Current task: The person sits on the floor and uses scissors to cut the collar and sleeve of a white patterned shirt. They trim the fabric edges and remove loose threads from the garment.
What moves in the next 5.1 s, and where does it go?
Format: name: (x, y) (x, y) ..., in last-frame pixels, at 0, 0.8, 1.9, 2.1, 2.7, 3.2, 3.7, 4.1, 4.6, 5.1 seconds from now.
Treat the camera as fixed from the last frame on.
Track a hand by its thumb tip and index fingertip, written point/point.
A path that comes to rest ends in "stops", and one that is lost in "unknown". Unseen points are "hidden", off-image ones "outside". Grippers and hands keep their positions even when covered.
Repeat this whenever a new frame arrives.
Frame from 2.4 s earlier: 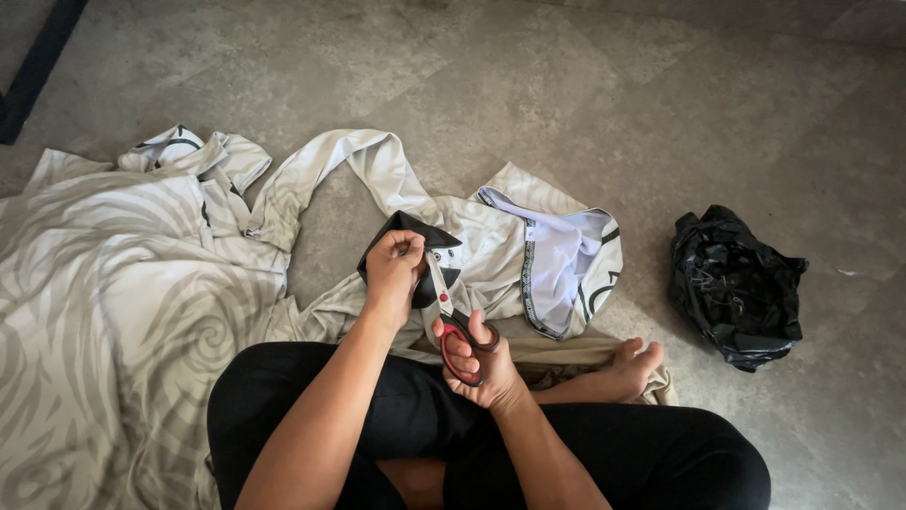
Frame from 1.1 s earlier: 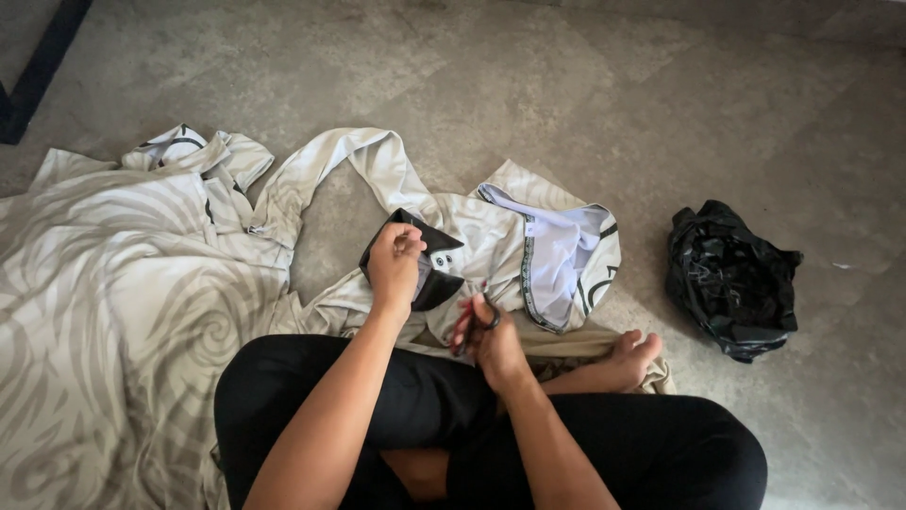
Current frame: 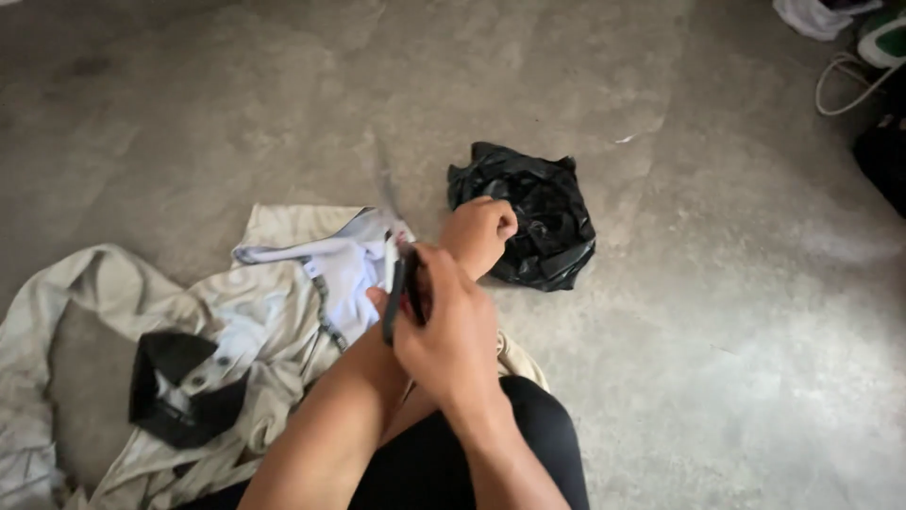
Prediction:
red and black scissors: (398, 262) (343, 258) (259, 344) (242, 356) (251, 339) (260, 332) (268, 325) (261, 322) (271, 320) (236, 364)
white patterned shirt with black collar: (248, 347) (248, 347) (218, 363) (203, 355) (216, 365) (228, 359) (220, 358) (214, 362) (229, 361) (214, 359)
left hand: (510, 227)/(505, 229) (349, 351)/(340, 347) (178, 416)/(178, 387) (212, 420)/(210, 387) (118, 415)/(106, 391) (140, 404)/(137, 389) (89, 395)/(100, 380) (96, 389)/(87, 370) (121, 373)/(143, 375) (99, 371)/(123, 369)
right hand: (369, 291)/(405, 249) (332, 309)/(349, 263) (247, 381)/(262, 333) (225, 398)/(240, 345) (243, 372)/(248, 334) (243, 365)/(255, 328) (247, 366)/(264, 328) (239, 363)/(259, 328) (248, 352)/(270, 318) (216, 381)/(232, 339)

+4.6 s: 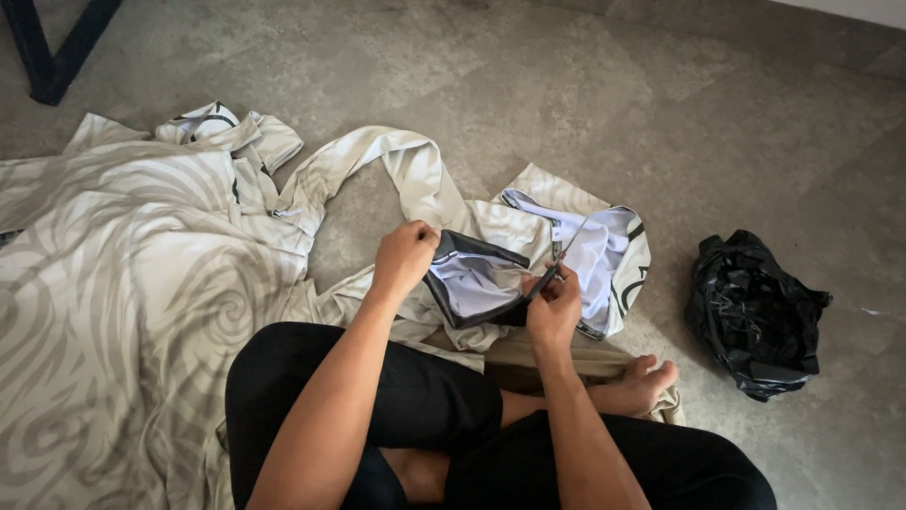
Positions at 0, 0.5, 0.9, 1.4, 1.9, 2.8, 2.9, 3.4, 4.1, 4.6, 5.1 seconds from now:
red and black scissors: (553, 266) (520, 281) (529, 274) (565, 271) (590, 270) (579, 278) (574, 268) (536, 274) (574, 265) (521, 279) (559, 267)
white patterned shirt with black collar: (481, 272) (480, 263) (479, 265) (489, 265) (491, 264) (500, 268) (502, 271) (504, 272) (506, 271) (502, 264) (509, 272)
left hand: (439, 232)/(437, 242) (421, 220)/(432, 229) (448, 243)/(442, 217) (434, 246)/(421, 204) (429, 234)/(405, 201) (456, 241)/(446, 220) (462, 245)/(452, 214) (483, 254)/(487, 234) (485, 258)/(487, 255) (449, 232)/(454, 235) (504, 257)/(503, 227)
right hand: (524, 277)/(547, 264) (497, 282)/(531, 261) (508, 282)/(534, 261) (530, 271)/(562, 260) (544, 270)/(569, 264) (550, 280)/(583, 270) (546, 276)/(581, 259) (500, 287)/(529, 267) (544, 270)/(559, 260) (510, 297)/(533, 269) (526, 293)/(566, 244)

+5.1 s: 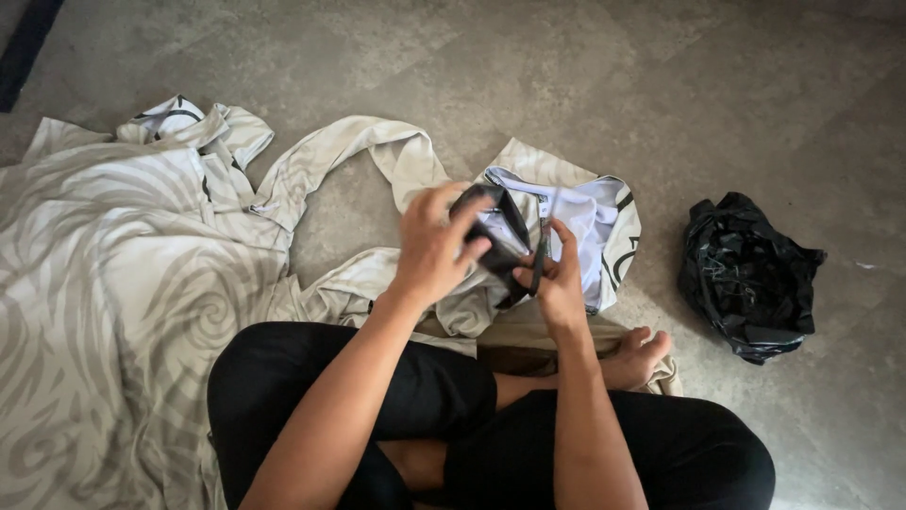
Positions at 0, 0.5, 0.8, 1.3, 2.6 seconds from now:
red and black scissors: (544, 244) (537, 244) (560, 234) (556, 243) (502, 243)
white patterned shirt with black collar: (493, 252) (486, 253) (489, 253) (487, 258) (470, 246)
left hand: (485, 238)/(482, 206) (452, 219)/(448, 232) (455, 225)/(449, 241) (451, 260)/(441, 250) (436, 205)/(434, 195)
right hand: (511, 273)/(550, 219) (515, 264)/(570, 204) (528, 260)/(596, 212) (530, 262)/(560, 220) (479, 264)/(513, 229)

